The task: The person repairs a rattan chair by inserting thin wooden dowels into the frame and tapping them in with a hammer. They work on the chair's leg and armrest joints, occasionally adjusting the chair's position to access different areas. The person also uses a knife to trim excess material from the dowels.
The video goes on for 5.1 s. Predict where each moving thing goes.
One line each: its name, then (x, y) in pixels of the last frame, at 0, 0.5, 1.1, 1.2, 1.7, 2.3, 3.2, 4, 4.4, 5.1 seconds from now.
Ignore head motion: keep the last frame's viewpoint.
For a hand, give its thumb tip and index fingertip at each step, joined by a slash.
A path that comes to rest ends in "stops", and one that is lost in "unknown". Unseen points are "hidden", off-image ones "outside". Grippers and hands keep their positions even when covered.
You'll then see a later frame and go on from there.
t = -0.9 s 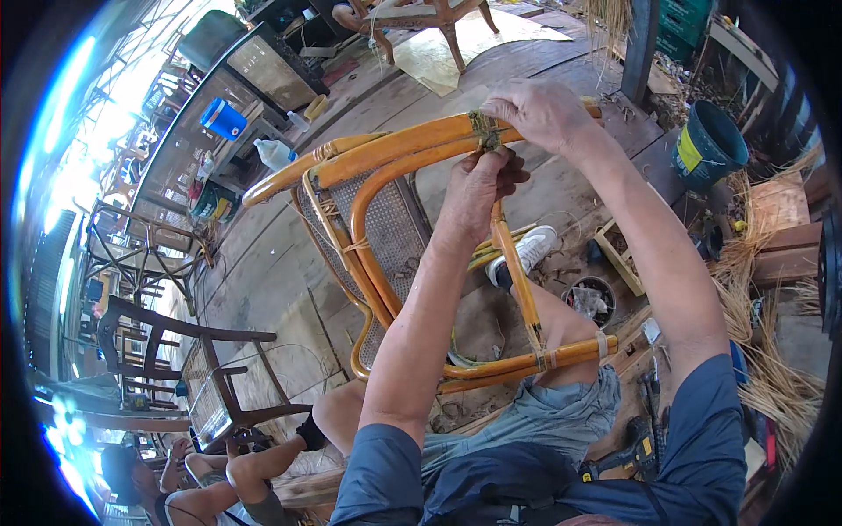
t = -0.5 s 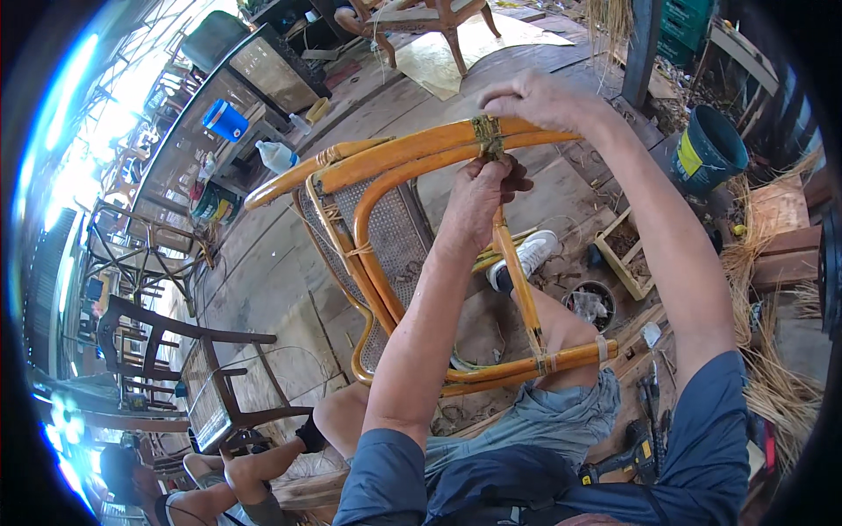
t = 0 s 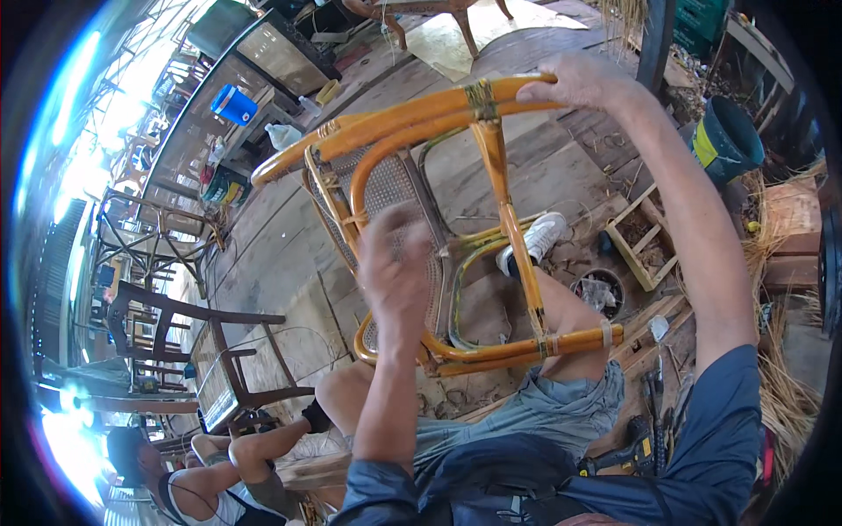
orange rattan chair with woven cane panels: (414, 224) (422, 228) (393, 223) (385, 229) (380, 246) (380, 251) (374, 253) (359, 243) (358, 240) (370, 252)
left hand: (417, 231)/(390, 213) (386, 244)/(336, 231) (362, 285)/(342, 281) (365, 300)/(349, 294) (269, 290)/(272, 284) (361, 241)/(346, 243) (261, 295)/(276, 283) (262, 244)/(262, 239) stops
right hand: (514, 100)/(549, 89) (533, 83)/(536, 48) (470, 350)/(483, 317) (465, 375)/(477, 345) (507, 401)/(511, 375) (505, 416)/(510, 394) (468, 285)/(468, 279) (376, 202)/(389, 214) (375, 200)/(387, 208) (367, 188)/(425, 169)

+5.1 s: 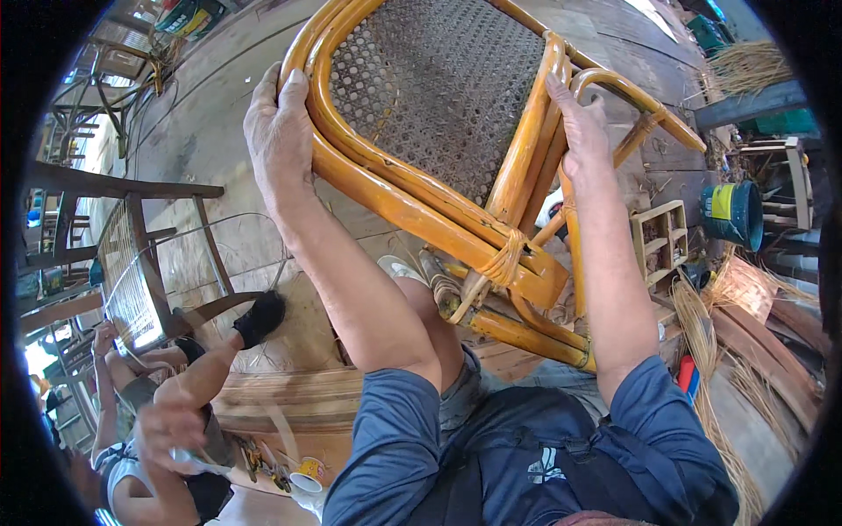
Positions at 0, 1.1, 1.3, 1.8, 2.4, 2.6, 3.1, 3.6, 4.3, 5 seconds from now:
orange rattan chair with woven cane panels: (507, 158) (505, 165) (505, 159) (510, 187) (516, 169) (524, 165) (529, 165) (530, 186) (546, 175) (547, 181)
left hand: (296, 72)/(283, 68) (295, 72)/(287, 66) (287, 65)/(291, 63) (264, 91)/(289, 84) (471, 263)/(429, 228) (461, 264)/(396, 237) (463, 266)/(438, 239) (460, 262)/(457, 251) (475, 236)/(460, 212) (460, 227)/(467, 206)
right hand: (545, 75)/(581, 91) (537, 75)/(568, 77) (541, 72)/(570, 75) (629, 258)/(632, 244) (626, 341)/(636, 329) (625, 341)/(636, 329) (622, 342)/(632, 331) (628, 342)/(634, 331) (662, 389)/(663, 381) (635, 399)/(634, 396)

